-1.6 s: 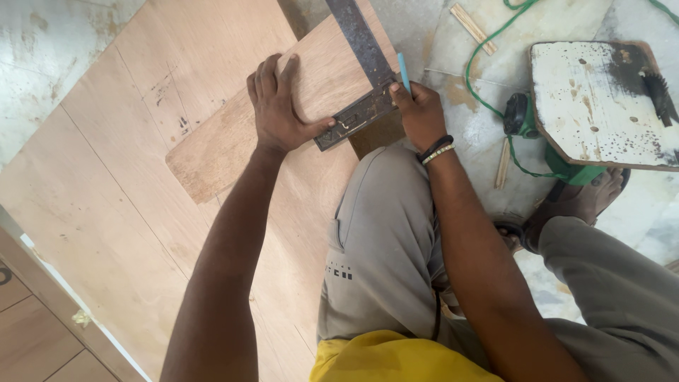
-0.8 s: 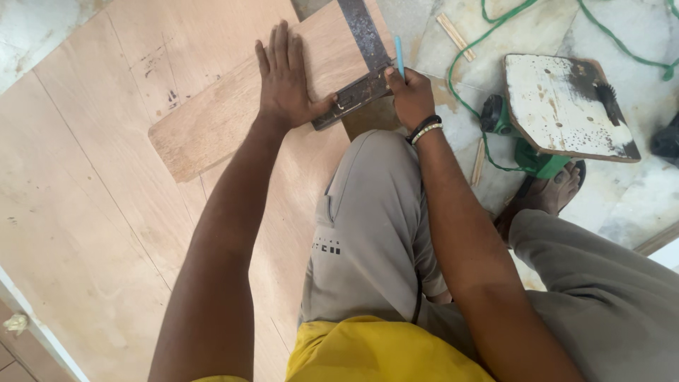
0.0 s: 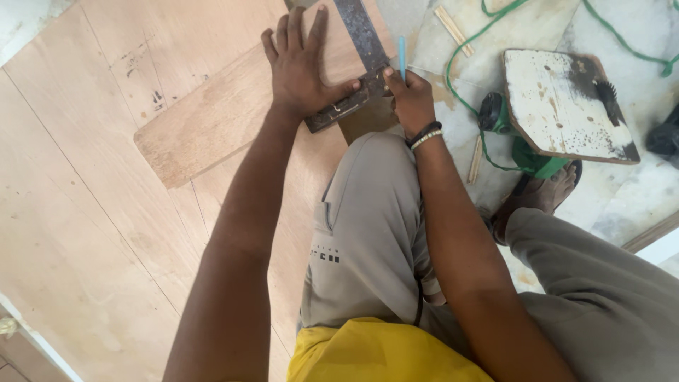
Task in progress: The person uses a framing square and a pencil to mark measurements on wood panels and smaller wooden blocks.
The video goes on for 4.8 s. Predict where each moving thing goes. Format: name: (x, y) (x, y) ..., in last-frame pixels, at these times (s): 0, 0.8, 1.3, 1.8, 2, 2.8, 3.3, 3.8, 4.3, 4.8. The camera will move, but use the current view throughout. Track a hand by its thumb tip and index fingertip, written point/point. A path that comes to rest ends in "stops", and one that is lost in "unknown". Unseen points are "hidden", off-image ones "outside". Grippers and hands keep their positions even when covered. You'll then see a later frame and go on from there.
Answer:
dark metal framing square: (369, 47) outside outside outside outside outside (370, 20) (411, 52) (202, 98) (219, 145)
light blue pencil: (402, 58) outside outside outside outside (403, 1) (587, 98) outside (672, 193) (675, 179)
left hand: (362, 86)/(319, 7) (354, 77)/outside (359, 76)/(316, 1) (361, 75)/outside (361, 77)/outside (364, 70)/outside (381, 64)/outside (388, 91)/(398, 58) (233, 134)/(252, 110) (265, 138)/(274, 125)
right hand: (390, 70)/(389, 88) outside outside outside outside (397, 4)/outside (561, 97)/(548, 77) outside/(674, 158) (653, 207)/(652, 167) (654, 196)/(649, 170)

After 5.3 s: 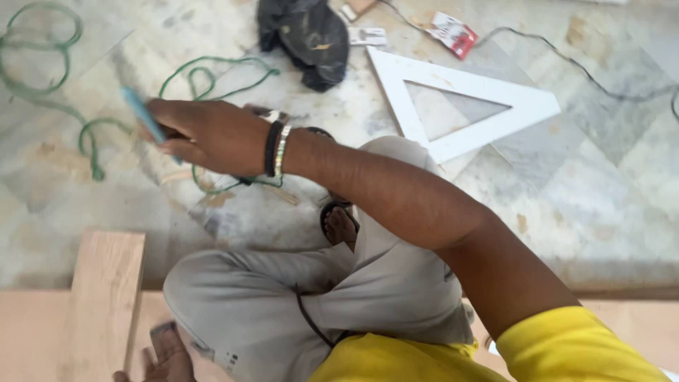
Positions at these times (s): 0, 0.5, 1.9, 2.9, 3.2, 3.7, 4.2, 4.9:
small notched plywood block: hidden hidden (364, 15) (208, 205) (213, 203) (218, 201) (262, 190) (242, 185)
left hand: (126, 349)/(143, 327) (261, 198)/(267, 187) (291, 230)/(312, 238) (182, 215)/(154, 189) (200, 223)/(149, 200) (220, 205)/(212, 172) (280, 192)/(246, 174) (267, 196)/(234, 184)
right hand: (167, 152)/(161, 133) (300, 67)/(294, 41) (370, 16)/(370, 0) (266, 193)/(239, 218) (263, 184)/(220, 185) (255, 192)/(211, 184) (271, 197)/(237, 178) (262, 181)/(214, 162)

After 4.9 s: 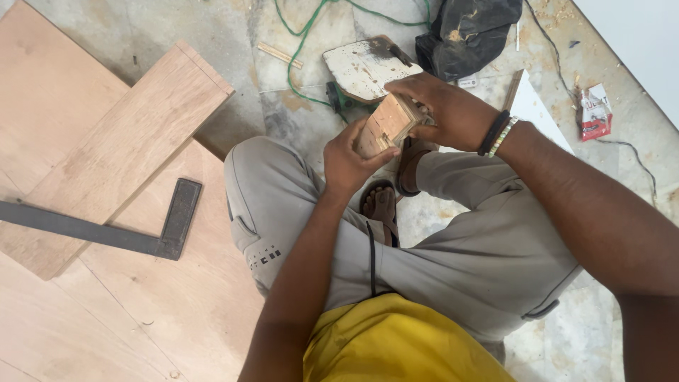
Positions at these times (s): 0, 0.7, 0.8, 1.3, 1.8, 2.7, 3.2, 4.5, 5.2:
small notched plywood block: (386, 126) (402, 115) (402, 115) (400, 112) (399, 111) (392, 121) (228, 151) (198, 183) (197, 182)
left hand: (397, 152)/(371, 118) (400, 142)/(376, 118) (397, 142)/(377, 118) (392, 138)/(372, 114) (395, 138)/(371, 112) (380, 141)/(357, 106) (244, 176)/(206, 158) (202, 197)/(174, 185) (217, 193)/(170, 178)
right hand: (412, 136)/(388, 85) (425, 118)/(416, 86) (431, 116)/(419, 84) (433, 110)/(419, 75) (416, 112)/(412, 74) (411, 138)/(396, 95) (326, 110)/(292, 53) (310, 116)/(293, 92) (307, 115)/(290, 89)

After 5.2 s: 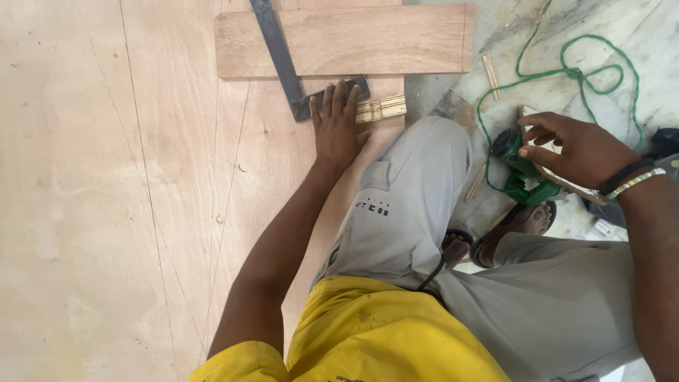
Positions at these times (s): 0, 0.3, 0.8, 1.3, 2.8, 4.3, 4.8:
small notched plywood block: (367, 110) (368, 110) (367, 111) (367, 107) (505, 165) (497, 196) (498, 202)
left hand: (368, 132)/(356, 89) (368, 131)/(354, 89) (372, 139)/(354, 91) (370, 129)/(355, 88) (484, 146)/(504, 161) (500, 196)/(505, 201) (496, 197)/(497, 201)
right hand: (525, 156)/(526, 125) (525, 158)/(526, 127) (524, 156)/(525, 126) (528, 158)/(530, 127) (534, 129)/(531, 99) (549, 161)/(557, 170) (549, 170)/(556, 145)

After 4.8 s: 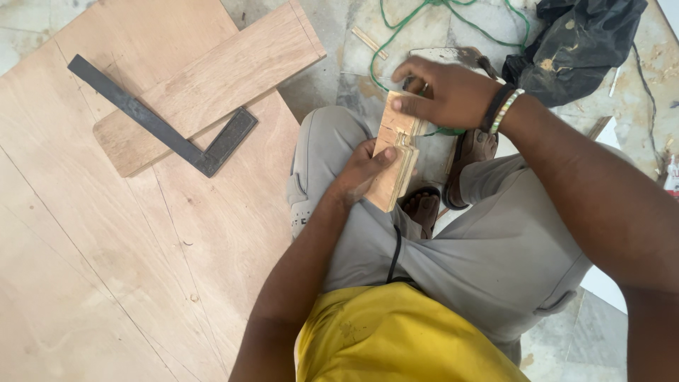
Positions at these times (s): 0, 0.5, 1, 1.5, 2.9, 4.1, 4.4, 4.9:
small notched plywood block: (395, 152) (403, 137) (407, 114) (320, 57) (281, 72) (283, 77) (282, 72) (281, 79)
left hand: (393, 148)/(407, 149) (413, 157)/(403, 135) (401, 147)/(376, 117) (314, 92)/(290, 54) (275, 100)/(247, 71) (276, 104)/(249, 77) (276, 100)/(242, 73) (273, 104)/(241, 76)
right hand: (394, 105)/(400, 80) (410, 130)/(388, 87) (430, 106)/(419, 65) (345, 38)/(350, 19) (327, 77)/(322, 59) (320, 78)/(325, 66) (296, 75)/(320, 51) (299, 77)/(319, 65)

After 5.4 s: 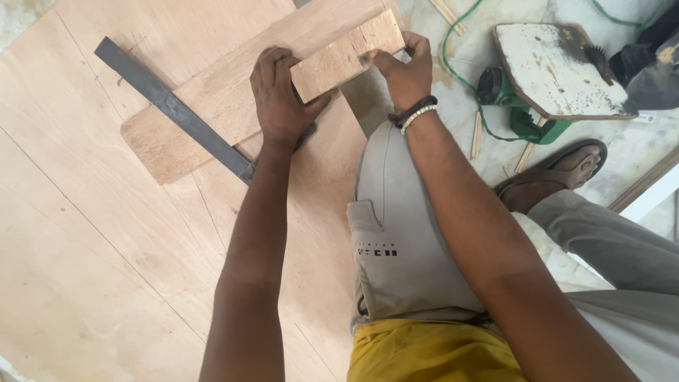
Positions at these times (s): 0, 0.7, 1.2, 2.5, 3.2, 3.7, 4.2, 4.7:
light blue pencil: hidden hidden hidden hidden (476, 69) (374, 66) stops
small notched plywood block: (347, 56) (346, 56) (346, 56) (340, 34) (347, 25) (349, 23) stops
left hand: (332, 93)/(298, 61) (335, 91)/(299, 56) (334, 91)/(297, 58) (333, 73)/(311, 11) (344, 61)/(321, 10) stops

